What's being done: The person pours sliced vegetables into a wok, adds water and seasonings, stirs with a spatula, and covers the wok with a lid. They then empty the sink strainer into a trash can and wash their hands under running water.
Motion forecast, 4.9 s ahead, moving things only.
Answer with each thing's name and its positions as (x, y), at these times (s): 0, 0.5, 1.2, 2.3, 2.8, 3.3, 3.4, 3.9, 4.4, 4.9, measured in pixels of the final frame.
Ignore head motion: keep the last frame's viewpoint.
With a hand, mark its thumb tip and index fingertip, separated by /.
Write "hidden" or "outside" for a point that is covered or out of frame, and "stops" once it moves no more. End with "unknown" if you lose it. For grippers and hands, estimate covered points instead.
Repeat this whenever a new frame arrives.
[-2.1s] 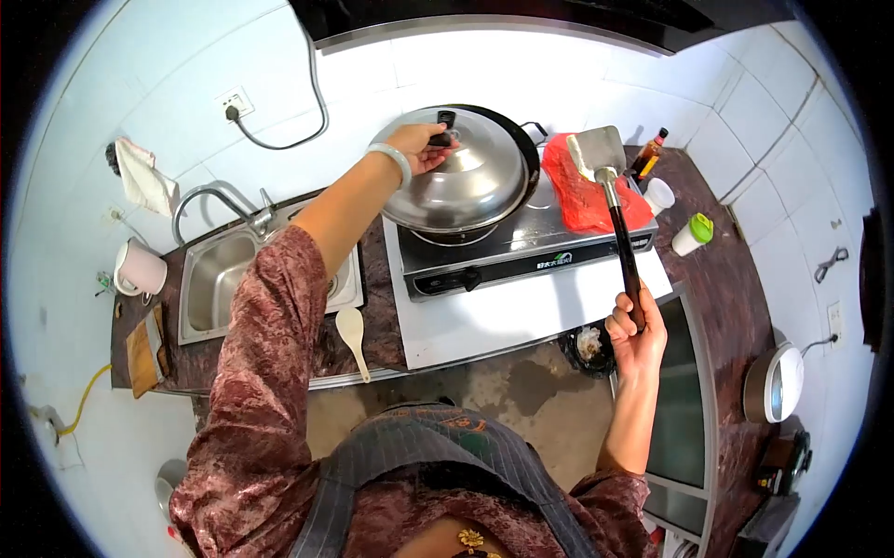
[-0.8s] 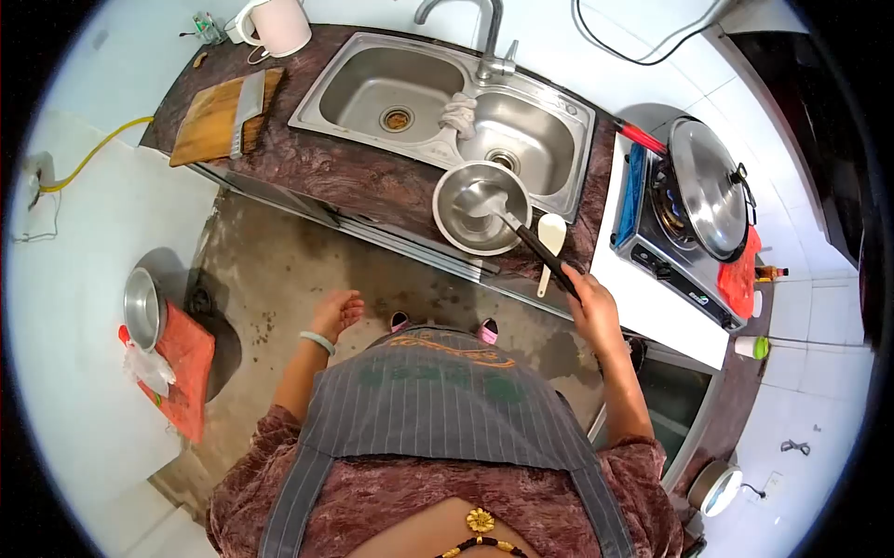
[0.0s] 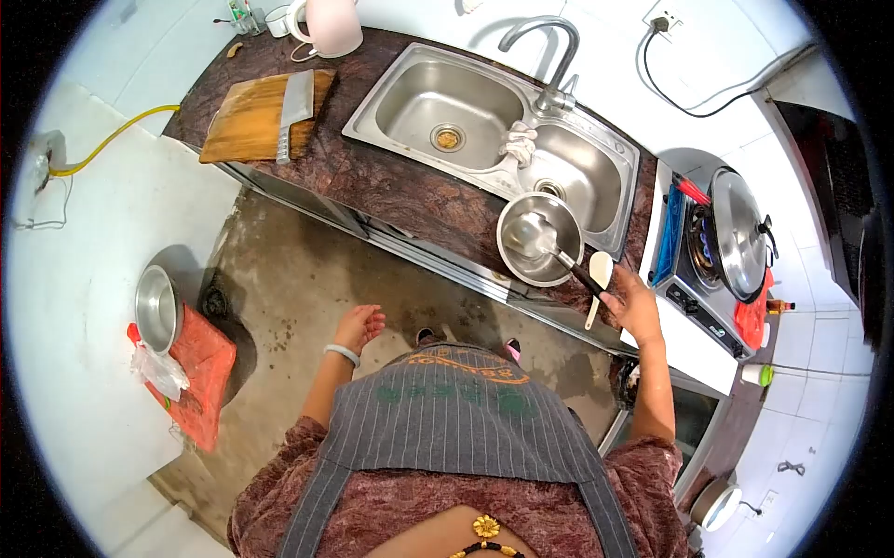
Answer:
metal spatula with dark handle: (566, 261) (579, 275) stops
round metal sink strainer: (447, 138) (447, 138) (445, 138) (418, 118) (478, 338) (680, 415) (699, 418) (680, 393) (671, 391) (654, 403)
left hand: (372, 306)/(378, 307) (327, 327)/(333, 327) (301, 359)/(309, 361) (299, 347)/(304, 349) (316, 365)/(316, 358) (415, 388)/(405, 384) (438, 402)/(427, 400) (457, 388)/(442, 384) (473, 382)/(460, 383) (462, 403)/(454, 408)
right hand: (605, 296)/(620, 269) (491, 163)/(493, 162) (454, 147)/(457, 149) (422, 129)/(416, 124) (478, 356)/(474, 348) (674, 421)/(676, 420) (696, 422)/(696, 423) (682, 398)/(681, 395) (671, 396)/(672, 392) (657, 408)/(654, 406)

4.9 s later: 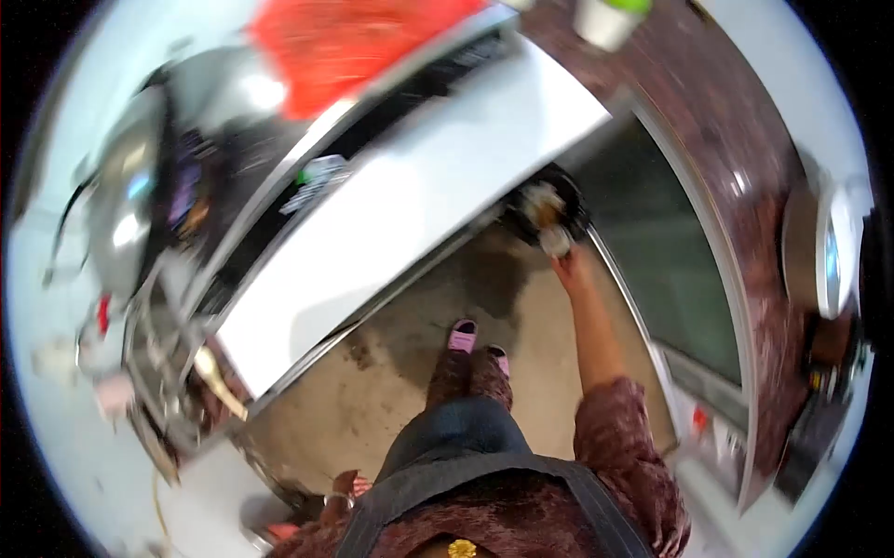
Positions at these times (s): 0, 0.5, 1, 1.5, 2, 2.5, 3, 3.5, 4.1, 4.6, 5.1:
round metal sink strainer: (555, 241) (336, 437) (206, 511) (143, 402) (179, 355) stops
chrome faucet lever: (120, 298) (120, 298) (120, 298) (120, 298) (120, 298) (120, 298) (120, 298) (120, 298) (114, 286) (116, 297) (127, 279)
left hand: (356, 469)/(362, 473) (388, 523)/(392, 520) (353, 537)/(356, 532) (332, 528)/(337, 524) (311, 530)/(317, 528) (258, 510)/(263, 508) (246, 506)/(250, 504) (169, 473)/(171, 470) (121, 364)/(123, 375) (120, 338)/(120, 346) (126, 354)/(134, 354)
right hand: (567, 241)/(562, 242) (341, 430)/(338, 435) (196, 506)/(199, 509) (140, 406)/(143, 404) (173, 356)/(174, 351) (162, 411)/(166, 402) (169, 396)/(168, 392) (145, 368)/(146, 363) (122, 294)/(121, 288) (121, 300)/(121, 294) (124, 355)/(133, 351)

